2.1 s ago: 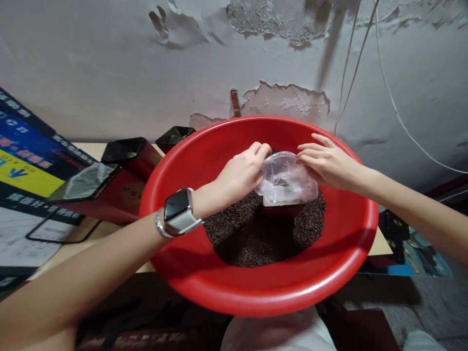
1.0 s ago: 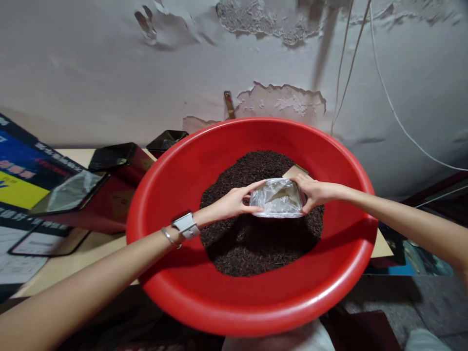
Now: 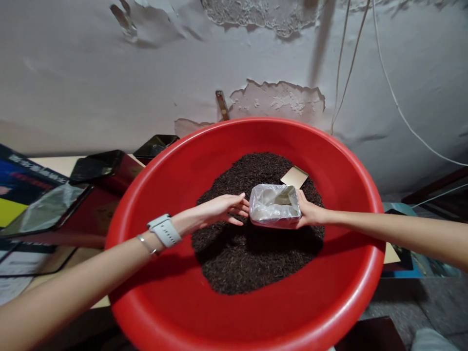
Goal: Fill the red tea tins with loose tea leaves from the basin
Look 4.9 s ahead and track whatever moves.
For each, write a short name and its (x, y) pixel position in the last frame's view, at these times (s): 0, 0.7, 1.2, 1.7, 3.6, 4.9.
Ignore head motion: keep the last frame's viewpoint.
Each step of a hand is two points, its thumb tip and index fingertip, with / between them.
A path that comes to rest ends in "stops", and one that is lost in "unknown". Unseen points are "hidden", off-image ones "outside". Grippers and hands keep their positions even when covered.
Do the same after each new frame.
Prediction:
clear plastic liner bag: (275, 204) (274, 219) (274, 219) (274, 219) (276, 207) (276, 210)
left hand: (254, 202)/(251, 210) (254, 210)/(254, 214) (242, 192)/(246, 201) (257, 187)/(255, 180) (243, 178)/(235, 168) (280, 182)/(279, 175)
right hand: (291, 231)/(284, 190) (289, 189)/(286, 185) unknown

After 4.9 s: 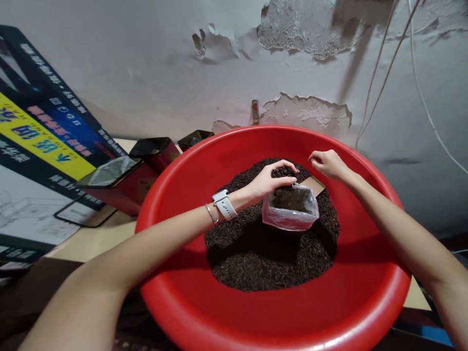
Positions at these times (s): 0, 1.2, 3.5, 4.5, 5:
left hand: (298, 181)/(297, 175) (266, 205)/(265, 194) (276, 176)/(270, 177) (300, 185)/(301, 185) (296, 179)/(296, 180)
right hand: (314, 161)/(308, 162) (311, 169)/(307, 171) (306, 173)/(302, 176) (319, 205)/(324, 202) unknown

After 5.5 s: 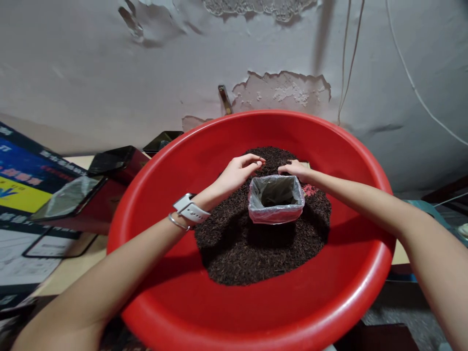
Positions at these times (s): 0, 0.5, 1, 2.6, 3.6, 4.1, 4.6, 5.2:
handful of dark tea leaves: (290, 168) (273, 147) (274, 148) hidden hidden hidden hidden hidden
handful of dark tea leaves: hidden hidden hidden hidden (241, 159) (260, 166) (266, 176) (269, 184)
right hand: (277, 166)/(280, 165) (263, 158)/(269, 150) (265, 160)/(270, 153) (261, 156)/(267, 160) (271, 150)/(279, 159) (274, 153)/(279, 160) (273, 161)/(277, 159) (277, 162)/(275, 160)

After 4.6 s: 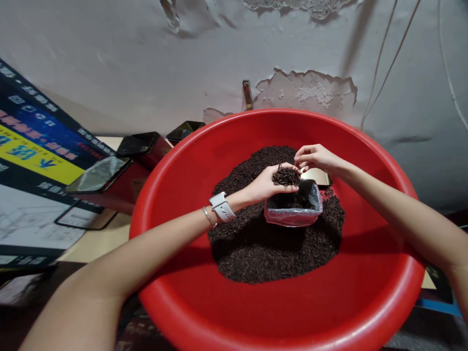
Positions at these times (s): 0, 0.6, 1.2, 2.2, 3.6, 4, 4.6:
handful of dark tea leaves: hidden hidden hidden hidden hidden (309, 164) (296, 167)
left hand: (301, 191)/(300, 176) (300, 193)/(302, 180) (297, 192)/(295, 188) (294, 164)/(299, 183) (281, 179)/(280, 180) (283, 180)/(280, 187) (285, 178)/(279, 186)

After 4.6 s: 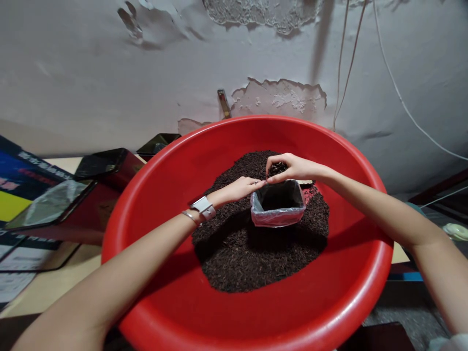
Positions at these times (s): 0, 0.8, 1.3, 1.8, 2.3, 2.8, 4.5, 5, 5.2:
handful of dark tea leaves: hidden hidden hidden hidden (269, 238) (278, 173) hidden hidden hidden
handful of dark tea leaves: hidden hidden hidden hidden hidden hidden hidden (224, 254) (227, 264)
left hand: (269, 182)/(265, 190) (267, 184)/(267, 188) (269, 183)/(261, 193) stops
right hand: (269, 183)/(270, 178) (306, 190)/(315, 189) unknown

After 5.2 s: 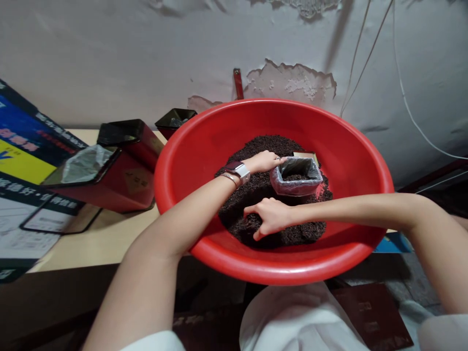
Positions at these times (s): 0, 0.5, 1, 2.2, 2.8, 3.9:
handful of dark tea leaves: (252, 223) (296, 152) (297, 157) hidden hidden hidden
handful of dark tea leaves: hidden hidden hidden hidden (264, 237) (284, 183)
right hand: (252, 241)/(242, 215) (289, 165)/(281, 152) (288, 164)/(286, 155) (257, 240)/(224, 223) (272, 248)/(250, 233) (282, 187)/(277, 181)

